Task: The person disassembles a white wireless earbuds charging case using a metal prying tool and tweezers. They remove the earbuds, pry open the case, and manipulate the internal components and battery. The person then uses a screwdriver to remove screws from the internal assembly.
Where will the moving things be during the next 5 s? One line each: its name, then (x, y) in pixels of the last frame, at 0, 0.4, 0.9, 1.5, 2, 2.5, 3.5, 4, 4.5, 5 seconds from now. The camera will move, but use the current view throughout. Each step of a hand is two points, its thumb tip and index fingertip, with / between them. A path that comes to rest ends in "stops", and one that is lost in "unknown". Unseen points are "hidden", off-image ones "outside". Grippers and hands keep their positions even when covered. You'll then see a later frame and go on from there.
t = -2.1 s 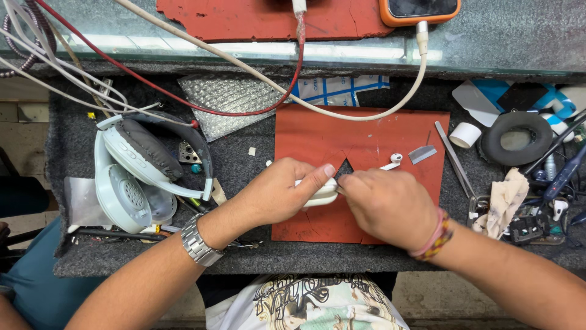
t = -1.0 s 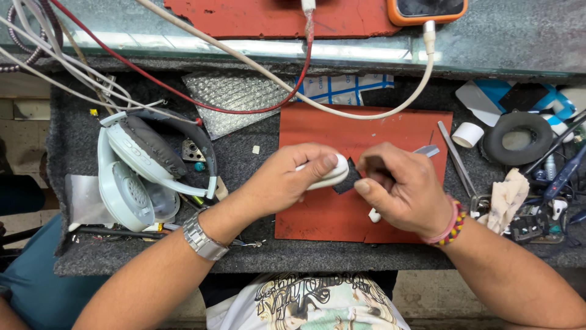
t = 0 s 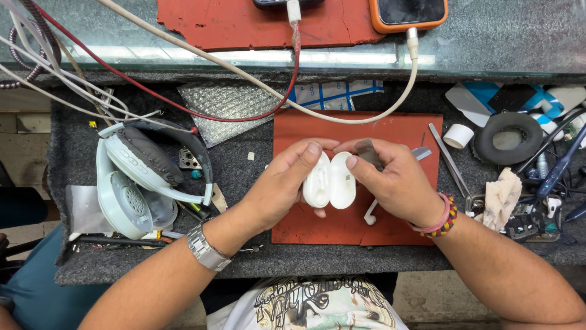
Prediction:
white earbuds charging case: (329, 181) (337, 192) (307, 174) (308, 209) (304, 196) (306, 206) (309, 190) (315, 177) (321, 198) (323, 207)
flat metal prying tool: (369, 154) (357, 172) (370, 168) (357, 200) (355, 200) (358, 204) (354, 180) hidden hidden hidden
left hand: (309, 144)/(337, 147) (320, 174)/(344, 181) (326, 188)/(334, 162) (331, 223)/(339, 191) (329, 216)/(330, 179) (333, 220)/(334, 185) (336, 196)/(336, 170) (320, 174)/(336, 154) (325, 176)/(345, 181) (329, 187)/(332, 170)
right hand: (351, 161)/(339, 153) (348, 173)/(340, 154) (375, 174)/(361, 174) (357, 204)/(355, 206) (354, 207)/(350, 216) (352, 209)/(353, 213) (354, 186)/(359, 200) (340, 205)/(343, 148) (333, 220)/(318, 178) (335, 225)/(318, 198)

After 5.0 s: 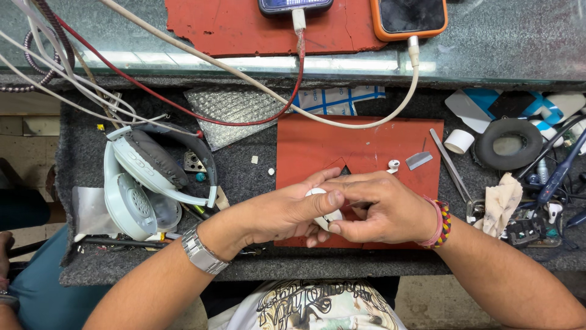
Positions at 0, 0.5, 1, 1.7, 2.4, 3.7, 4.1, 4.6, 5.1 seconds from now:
white earbuds charging case: (325, 211) (332, 183) (334, 189) (348, 176) (361, 174) (336, 174) (339, 177) (339, 169) (334, 174)
white oval case bottom shell: hidden (319, 182) (321, 187) (321, 186) (300, 171) hidden hidden (300, 145) (300, 145)
flat metal prying tool: hidden (375, 184) (376, 183) (386, 161) (392, 164) (387, 185) (393, 187) (384, 187) (377, 190)
left hand: (331, 190)/(334, 175) (337, 206)/(346, 159) (337, 210)/(349, 163) (323, 184)/(341, 149) (314, 176)/(315, 142) (333, 192)/(330, 152) (332, 190)/(335, 150) (336, 191)/(334, 145) (333, 193)/(334, 153)
right hand: (338, 228)/(320, 201) (341, 206)/(331, 168) (347, 211)/(328, 175) (363, 173)/(338, 166) (381, 165)/(345, 162) (346, 199)/(335, 166) (349, 201)/(336, 168) (347, 191)/(339, 164) (341, 197)/(332, 169)

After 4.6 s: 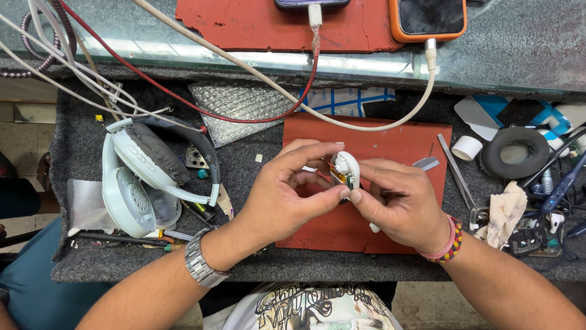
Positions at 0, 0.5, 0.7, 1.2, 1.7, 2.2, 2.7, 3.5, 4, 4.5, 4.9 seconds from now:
white earbuds charging case: (346, 172) (341, 177) (340, 178) (344, 181) (348, 184) (353, 175) (355, 174) (347, 161) (349, 175) (344, 165) (345, 173)
flat metal prying tool: (391, 192) (384, 195) (385, 196) (389, 191) (389, 197) (409, 178) (418, 191) (411, 209) (427, 174) (391, 187) (394, 194)
left hand: (343, 195)/(343, 147) (339, 197)/(342, 155) (339, 197)/(342, 155) (337, 198)/(347, 151) (340, 201)/(351, 156) (329, 181)/(342, 138) (332, 185)/(343, 141) (332, 186)/(332, 147) (338, 195)/(337, 170) (330, 176)/(335, 166) (338, 186)/(342, 175)
right hand: (353, 195)/(346, 167) (346, 200)/(338, 172) (346, 201)/(340, 174) (355, 200)/(344, 168) (356, 204)/(345, 164) (381, 177)/(365, 142) (386, 180)/(381, 140) (359, 195)/(369, 169) (387, 175)/(371, 174) (357, 188)/(368, 154) (351, 190)/(366, 170)

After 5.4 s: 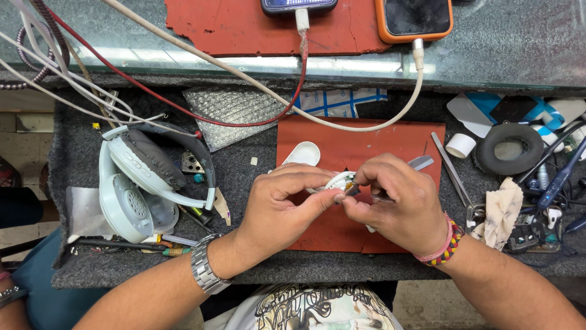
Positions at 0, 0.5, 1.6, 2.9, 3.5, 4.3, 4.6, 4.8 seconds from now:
white earbuds charging case: (341, 182) (334, 175) (296, 179) (298, 183) stops
flat metal prying tool: (385, 199) (392, 187) (362, 166) stops
metal tweezers: (451, 169) (451, 169) (451, 169) (451, 169) (486, 204) (376, 219) (366, 225) (353, 227)
left hand: (338, 197)/(339, 184) (324, 176)/(323, 171) (291, 145)/(319, 146) (281, 137)/(322, 168) (278, 135)/(323, 173) (295, 154)/(321, 176) (299, 163)/(320, 176) (298, 162)/(316, 173)
right hand: (347, 198)/(363, 182) (344, 200)/(352, 165) (358, 173)/(352, 162) (443, 182)/(459, 154) (485, 204)/(473, 181) (340, 211)/(360, 211) (330, 215)/(350, 216) (325, 216)/(341, 221)

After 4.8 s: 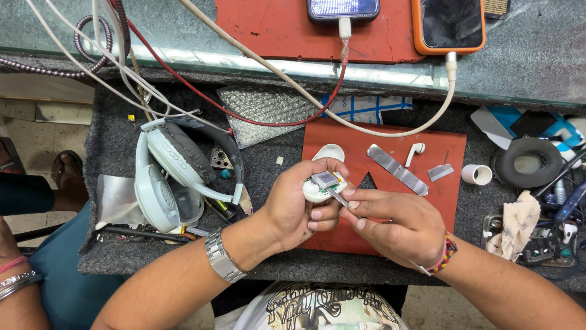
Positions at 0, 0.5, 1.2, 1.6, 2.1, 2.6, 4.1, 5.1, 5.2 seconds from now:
white earbuds charging case: (323, 186) (325, 191) (329, 199) (327, 190) (336, 211) (341, 218) (357, 185) (384, 176) (385, 180)
metal tweezers: (377, 229) (378, 232) (403, 224) (412, 241) (389, 223) (405, 229) (418, 204) (443, 202) (445, 205)
left hand: (324, 164)/(341, 176) (324, 170)/(342, 180) (326, 166)/(348, 186) (317, 153)/(346, 174) (336, 174)/(358, 183) (340, 184)/(368, 191) (336, 189)/(360, 156) (359, 203)/(362, 189) (359, 204)/(362, 196)
right hand: (349, 218)/(367, 223) (348, 219)/(363, 224) (357, 215)/(379, 216) (369, 217)/(374, 215) (348, 222)/(352, 192) (369, 206)/(371, 193) (380, 191)/(380, 163) (395, 190)/(411, 158) (397, 194)/(415, 161)

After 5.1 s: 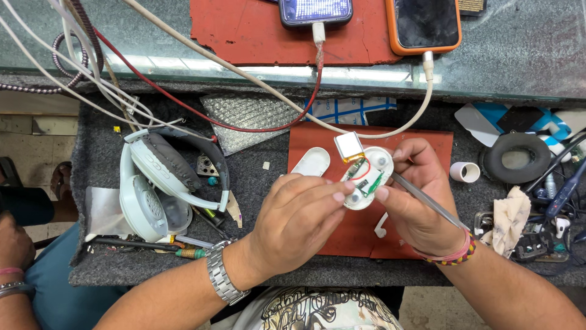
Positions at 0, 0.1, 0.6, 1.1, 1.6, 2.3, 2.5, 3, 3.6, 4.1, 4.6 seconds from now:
white earbuds charging case: (367, 178) (369, 182) (371, 186) (370, 190) (365, 189) (349, 189) (350, 192) (348, 194) (352, 181) (357, 199) (363, 205)
metal tweezers: (428, 201) (430, 205) (432, 216) (425, 224) (419, 226) (397, 213) (398, 211) (402, 206) (417, 197) (422, 196) (432, 192)
left hand: (344, 205)/(342, 192) (343, 207)/(342, 199) (340, 213)/(350, 204) (339, 217)/(359, 206) (339, 219)/(353, 208) (337, 195)/(345, 176) (337, 198)/(344, 180) (328, 182)/(338, 173) (324, 178)/(336, 155) (343, 202)/(345, 171) (334, 186)/(352, 164)
right hand: (381, 191)/(396, 158) (383, 195)/(400, 161) (382, 201)/(405, 170) (379, 209)/(404, 177) (374, 212)/(396, 179) (358, 213)/(363, 171) (358, 214)/(359, 171) (362, 210)/(359, 169) (376, 188)/(368, 152) (370, 182)/(347, 166) (376, 181)/(361, 176)

